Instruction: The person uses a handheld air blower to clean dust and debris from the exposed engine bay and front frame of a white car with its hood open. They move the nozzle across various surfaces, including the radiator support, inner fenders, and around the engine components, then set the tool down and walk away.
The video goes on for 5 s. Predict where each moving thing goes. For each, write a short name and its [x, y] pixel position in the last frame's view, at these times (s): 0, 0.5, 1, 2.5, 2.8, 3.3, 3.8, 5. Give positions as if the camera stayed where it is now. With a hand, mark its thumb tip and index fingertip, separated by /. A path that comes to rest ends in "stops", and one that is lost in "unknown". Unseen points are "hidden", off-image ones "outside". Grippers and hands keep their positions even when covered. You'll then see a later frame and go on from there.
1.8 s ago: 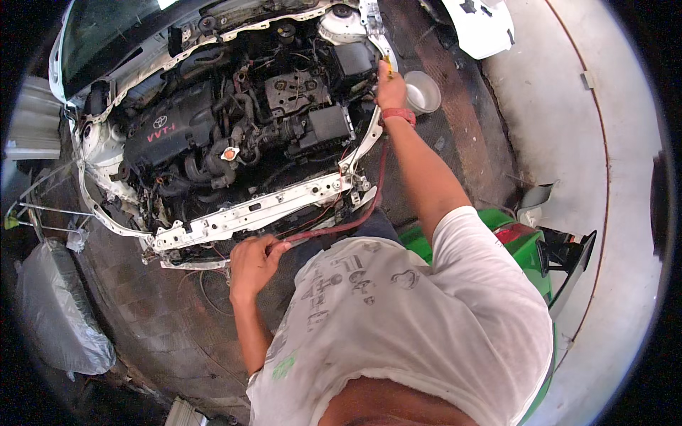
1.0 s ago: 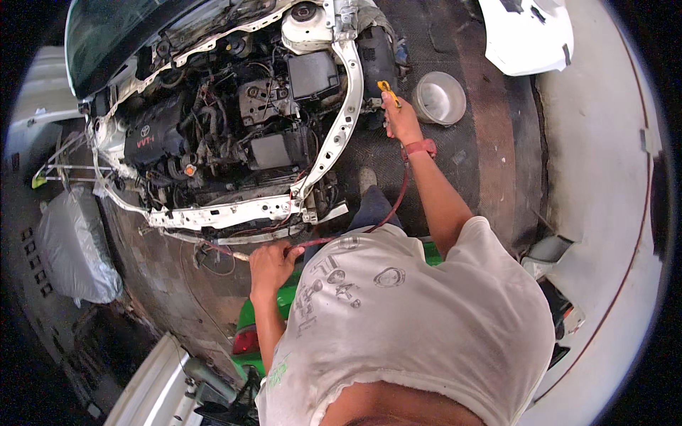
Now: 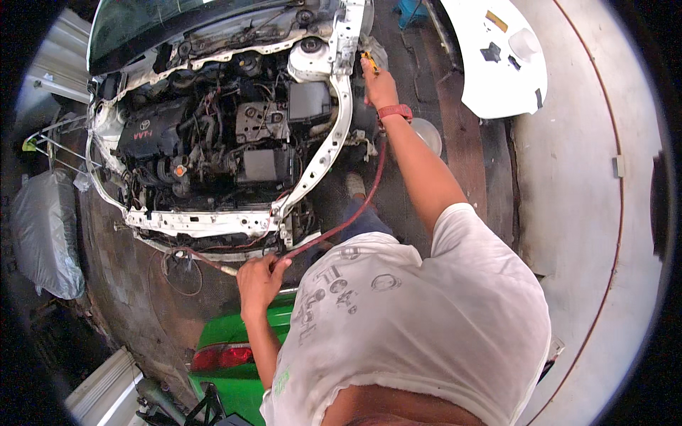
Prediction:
yellow air blow gun: [370, 62] [345, 28] [334, 18] [240, 35] [242, 34] [316, 32] [352, 36] [257, 99]
red air hose: [343, 225] [379, 152] [379, 129] [353, 130] [353, 135] [389, 141] [400, 142] [372, 187]
left hand: [289, 261]/[275, 267] [337, 192]/[323, 206] [349, 170]/[334, 183] [346, 198]/[337, 216] [346, 198]/[336, 215] [352, 192]/[340, 207] [358, 180]/[344, 192] [356, 230]/[344, 241]
right hand: [363, 61]/[367, 82] [337, 23]/[350, 36] [324, 17]/[338, 29] [233, 23]/[242, 41] [230, 38]/[242, 55] [310, 30]/[323, 44] [344, 37]/[362, 48] [251, 104]/[272, 107]

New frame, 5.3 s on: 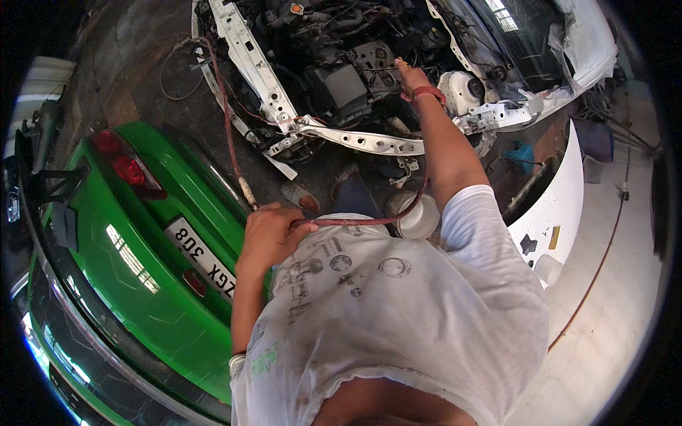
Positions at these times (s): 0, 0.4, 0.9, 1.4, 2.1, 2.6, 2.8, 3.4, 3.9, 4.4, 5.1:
yellow air blow gun: [401, 64] [393, 74] [371, 52] [388, 46] [267, 77] [349, 68] [425, 71] [414, 101] [423, 117] [460, 120] [485, 121]
red air hose: [373, 222] [369, 211] [376, 178] [368, 168] [338, 187] [335, 204] [350, 211] [346, 229] [349, 245] [377, 235] [395, 218]
left hand: [316, 229]/[297, 224] [316, 219]/[299, 217] [320, 192]/[301, 195] [317, 188]/[299, 194] [301, 198]/[283, 198] [301, 206]/[286, 200] [301, 207]/[283, 201] [290, 216]/[274, 207] [296, 221]/[281, 212] [312, 210]/[295, 202] [325, 208]/[305, 201]
right hand: [397, 57]/[399, 80] [384, 68]/[392, 88] [366, 45]/[370, 68] [387, 38]/[386, 59] [258, 81]/[281, 86] [343, 69]/[355, 84] [419, 64]/[417, 87] [409, 99]/[409, 117] [418, 115]/[412, 127] [455, 115]/[442, 131] [484, 118]/[466, 124]

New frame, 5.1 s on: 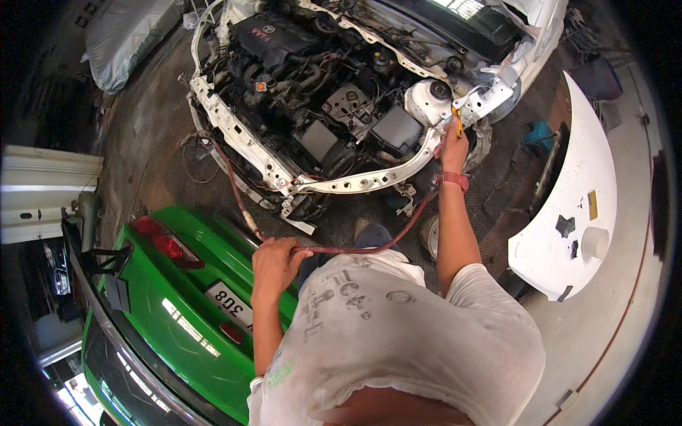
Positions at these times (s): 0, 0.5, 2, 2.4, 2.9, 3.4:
yellow air blow gun: [456, 119] [478, 114] [448, 177] [384, 198] [406, 189] [365, 190]
red air hose: [382, 247] [374, 228] [398, 260] [380, 258] [377, 256] [371, 256]
left hand: [311, 253]/[295, 250] [300, 253]/[284, 252] [342, 253]/[327, 247] [341, 258]/[327, 253] [336, 261]/[323, 255] [334, 261]/[321, 257]
right hand: [452, 117]/[440, 131] [479, 107]/[461, 118] [447, 175]/[446, 195] [377, 208]/[393, 202] [400, 195]/[416, 196] [360, 198]/[376, 194]

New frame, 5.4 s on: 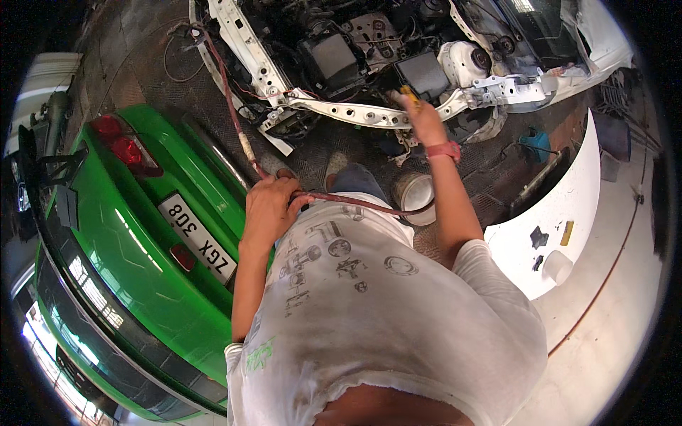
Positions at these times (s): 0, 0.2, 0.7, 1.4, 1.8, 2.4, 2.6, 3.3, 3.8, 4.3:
yellow air blow gun: [409, 97] [417, 112] [408, 106] [453, 105] [402, 103] [469, 90] [465, 74] [454, 84] [463, 65] [456, 61]
red air hose: [364, 203] [369, 204] [373, 208] [386, 212] [371, 208] [397, 208] [399, 203] [395, 211] [399, 197] [341, 190]
left hand: [312, 200]/[296, 192] [314, 199]/[301, 189] [320, 199]/[303, 190] [327, 199]/[311, 189] [326, 199]/[310, 188] [322, 200]/[307, 189] [322, 199]/[306, 188] [321, 200]/[305, 190] [323, 197]/[306, 190] [330, 196]/[313, 187]
right hand: [395, 97]/[404, 115] [413, 109]/[421, 126] [402, 106]/[412, 128] [442, 101]/[449, 122] [395, 104]/[409, 118] [459, 85]/[462, 105] [458, 71]/[454, 92] [455, 77]/[449, 100] [459, 59]/[453, 83] [458, 55]/[450, 63]

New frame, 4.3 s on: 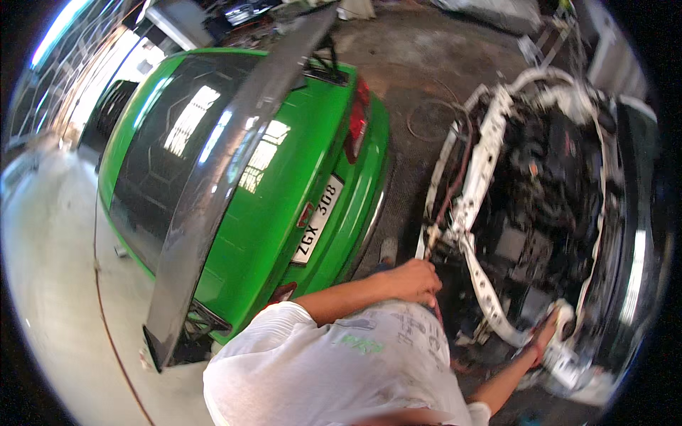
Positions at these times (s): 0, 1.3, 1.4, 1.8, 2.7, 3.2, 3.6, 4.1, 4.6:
yellow air blow gun: [556, 311] [559, 361] [557, 365] [577, 339] [587, 271] [599, 274] [598, 223] [611, 182] [607, 174]
red air hose: [438, 311] [463, 334] [466, 332] [480, 321] [499, 244] [522, 242] [529, 245] [545, 214] [553, 185]
left hand: [430, 307]/[427, 292] [423, 290]/[417, 276] [425, 284]/[420, 270] [444, 256]/[440, 243] [444, 180]/[438, 169] [463, 202]/[457, 192] [477, 203]/[471, 194] [491, 202]/[484, 194] [498, 161]/[490, 153]
right hand: [561, 308]/[552, 310] [566, 357]/[554, 347] [564, 360]/[552, 349] [586, 339]/[572, 331] [603, 271]/[588, 263] [613, 275]/[600, 268] [608, 218]/[593, 220] [616, 173]/[600, 179] [619, 168]/[606, 170]

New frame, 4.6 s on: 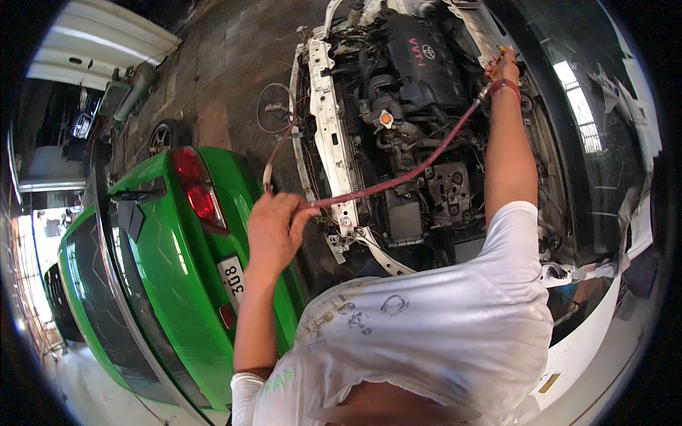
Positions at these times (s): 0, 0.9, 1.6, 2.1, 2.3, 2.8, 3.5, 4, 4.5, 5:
yellow air blow gun: [498, 61] [504, 131] [431, 152] [394, 99] [390, 92] [361, 91] [364, 34] [456, 53] [496, 65] [462, 6]
red air hose: [410, 176] [231, 133] [265, 158] [262, 75] [261, 71] [257, 63] [267, 32] [311, 21] [345, 14] [337, 31]
left hand: [314, 211]/[300, 209] [186, 116]/[180, 108] [194, 97]/[190, 93] [226, 34]/[224, 33] [228, 32]/[226, 29] [214, 24]/[212, 24] [226, 14]/[228, 13] [247, 9]/[246, 9] outside outside
right hand: [513, 46]/[495, 55] [542, 118]/[509, 111] [468, 146]/[441, 141] [419, 91]/[401, 93] [412, 85]/[395, 87] [381, 91]/[373, 83] [381, 23]/[379, 26] [478, 47]/[464, 53] [513, 59]/[498, 64] [466, 1]/[453, 13]

